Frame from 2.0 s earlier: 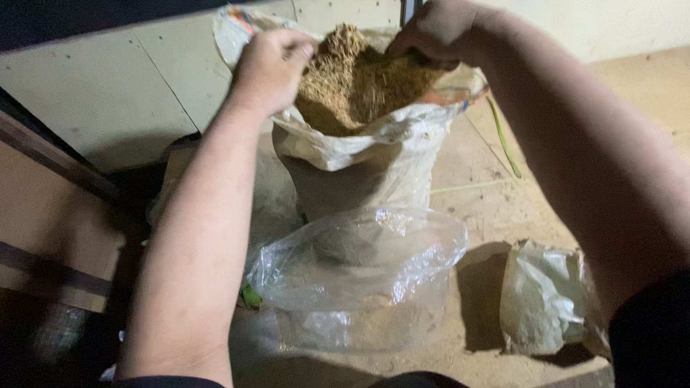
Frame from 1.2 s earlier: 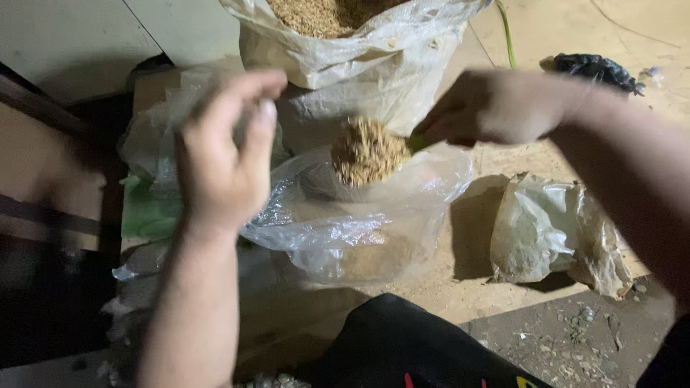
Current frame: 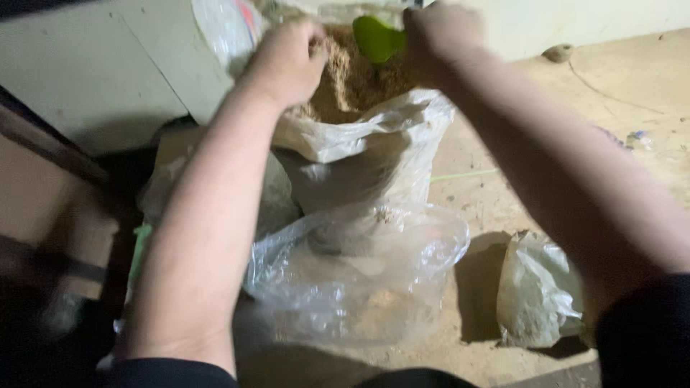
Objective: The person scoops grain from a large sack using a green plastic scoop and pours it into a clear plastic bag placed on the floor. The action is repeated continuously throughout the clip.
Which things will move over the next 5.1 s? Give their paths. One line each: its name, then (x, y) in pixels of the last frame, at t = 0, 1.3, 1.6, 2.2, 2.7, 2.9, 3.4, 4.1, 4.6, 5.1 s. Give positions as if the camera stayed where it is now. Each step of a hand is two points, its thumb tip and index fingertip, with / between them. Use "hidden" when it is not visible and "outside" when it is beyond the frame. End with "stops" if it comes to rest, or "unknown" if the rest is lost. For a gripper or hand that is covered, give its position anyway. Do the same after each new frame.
green plastic scoop: (388, 41) hidden hidden (377, 65) (393, 106) (395, 148) (401, 202) (401, 184) (466, 93) (390, 61)
left hand: (324, 55)/(320, 36) (322, 114)/(304, 69) (322, 90)/(304, 48) (331, 63)/(314, 25) (317, 80)/(314, 54) (319, 121)/(317, 96) (335, 211)/(333, 195) (318, 225)/(319, 214) (311, 137)/(313, 136) (335, 97)/(325, 69)
right hand: outside/(421, 11) (356, 95)/(365, 104) (363, 74)/(368, 82) (390, 58)/(412, 70) (431, 113)/(413, 102) (432, 153)/(402, 147) (415, 202)/(411, 198) (435, 197)/(433, 193) (501, 117)/(496, 103) (412, 61)/(417, 74)

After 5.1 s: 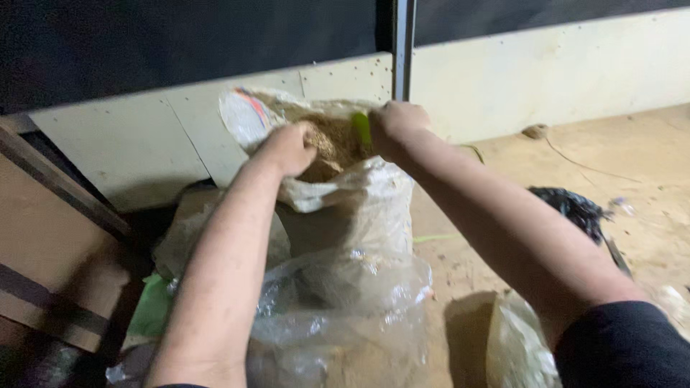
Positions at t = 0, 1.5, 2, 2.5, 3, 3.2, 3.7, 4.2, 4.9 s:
green plastic scoop: (363, 128) (349, 157) (349, 157) (349, 157) (348, 157) (348, 149) (355, 147) (379, 216) (353, 256)
left hand: (316, 156)/(311, 133) (329, 182)/(304, 151) (314, 160)/(296, 123) (325, 160)/(308, 122) (322, 135)/(305, 114) (300, 128)/(300, 118) (291, 136)/(299, 128) (293, 167)/(300, 155) (289, 266)/(290, 250)
right hand: (381, 128)/(386, 138) (368, 159)/(356, 155) (361, 152)/(352, 153) (354, 149)/(346, 151) (370, 145)/(349, 151) (377, 149)/(359, 153) (381, 142)/(367, 142) (414, 212)/(391, 216) (385, 258)/(371, 249)

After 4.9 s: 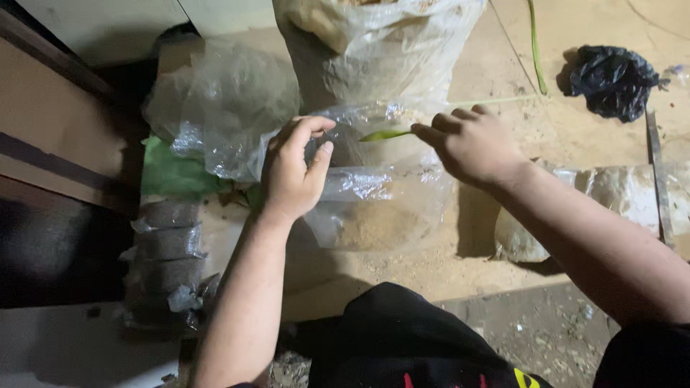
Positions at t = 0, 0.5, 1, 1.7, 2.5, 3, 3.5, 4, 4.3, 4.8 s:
green plastic scoop: (392, 134) (414, 137) (435, 117) outside (377, 3) (369, 26) (376, 23) outside outside outside
left hand: (326, 143)/(328, 122) (326, 170)/(328, 169) (312, 175)/(309, 178) outside (339, 37)/outside (355, 42)/outside (369, 43)/outside outside outside outside
right hand: (433, 138)/(415, 127) (446, 157)/(446, 148) (445, 152)/(458, 135) outside (415, 8)/(428, 12) (390, 19)/(384, 22) (390, 22)/(388, 25) outside outside outside

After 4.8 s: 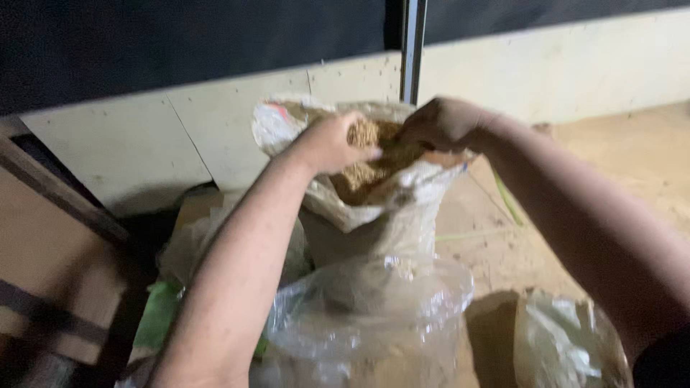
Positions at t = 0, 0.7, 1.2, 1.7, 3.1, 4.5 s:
green plastic scoop: (390, 140) (412, 225) (407, 248) (397, 241) (395, 111) hidden
left hand: (378, 154)/(363, 115) (406, 246)/(387, 195) (400, 264)/(383, 232) (372, 279)/(360, 266) (343, 152)/(336, 137) (359, 187)/(331, 139)
right hand: (403, 140)/(398, 138) (427, 222)/(407, 220) (417, 245)/(411, 243) (422, 242)/(413, 232) (410, 98)/(423, 106) (397, 155)/(396, 152)

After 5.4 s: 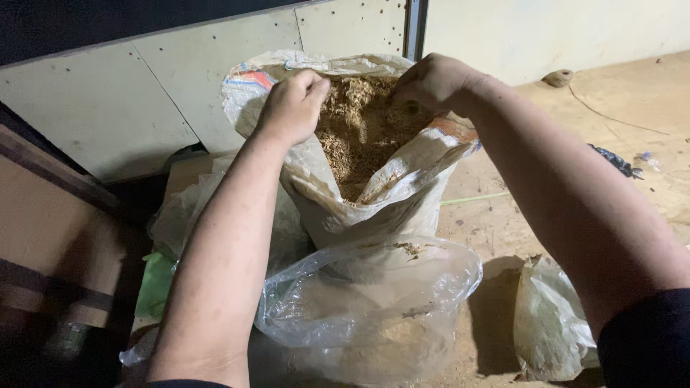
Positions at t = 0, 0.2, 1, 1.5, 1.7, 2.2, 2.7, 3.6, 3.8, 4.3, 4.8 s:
green plastic scoop: (377, 108) (382, 102) (401, 108) (417, 220) (403, 245) (385, 245) (417, 277) (410, 325) (437, 314) (473, 195) (381, 147)
left hand: (329, 82)/(325, 90) (320, 99)/(314, 118) (316, 89)/(307, 122) (309, 221)/(309, 242) (317, 275)/(318, 292) (326, 339)/(328, 352) (329, 364)/(332, 374) (444, 360)/(451, 344) (468, 349)/(472, 331) (424, 308)/(409, 272) (333, 213)/(332, 170)
right hand: (389, 99)/(387, 99) (404, 92)/(398, 91) (431, 116)/(418, 117) (453, 221)/(427, 221) (428, 243)/(413, 242) (424, 269)/(403, 248) (441, 330)/(437, 312) (450, 383)/(439, 376) (468, 366)/(447, 341) (522, 237)/(512, 212) (405, 139)/(408, 140)

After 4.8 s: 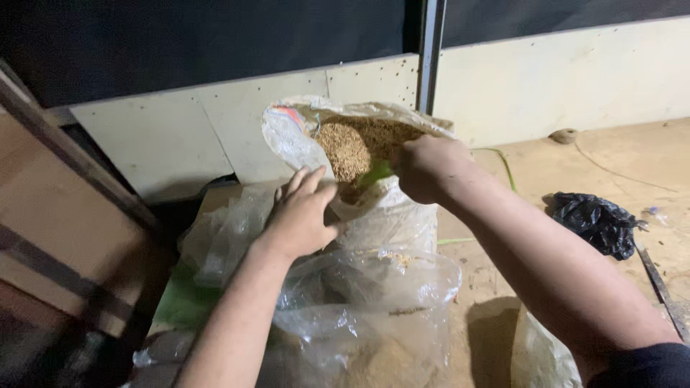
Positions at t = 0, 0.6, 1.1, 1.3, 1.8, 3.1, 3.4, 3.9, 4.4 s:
green plastic scoop: (379, 172) (370, 166) (373, 163) (375, 159) (384, 148) (385, 256) (387, 248) (382, 162) (359, 181)
left hand: (336, 227)/(339, 190) (343, 219)/(342, 205) (342, 225)/(333, 197) (339, 224)/(321, 188) (327, 228)/(309, 202) (309, 266)/(301, 250) (303, 259)/(294, 243) (342, 210)/(316, 164) (353, 227)/(331, 180)
right hand: (400, 166)/(404, 168) (371, 187)/(382, 176) (383, 165)/(383, 162) (388, 158)/(384, 155) (402, 150)/(391, 146) (424, 275)/(399, 255) (434, 263)/(412, 249) (414, 172)/(407, 168) (371, 192)/(372, 184)

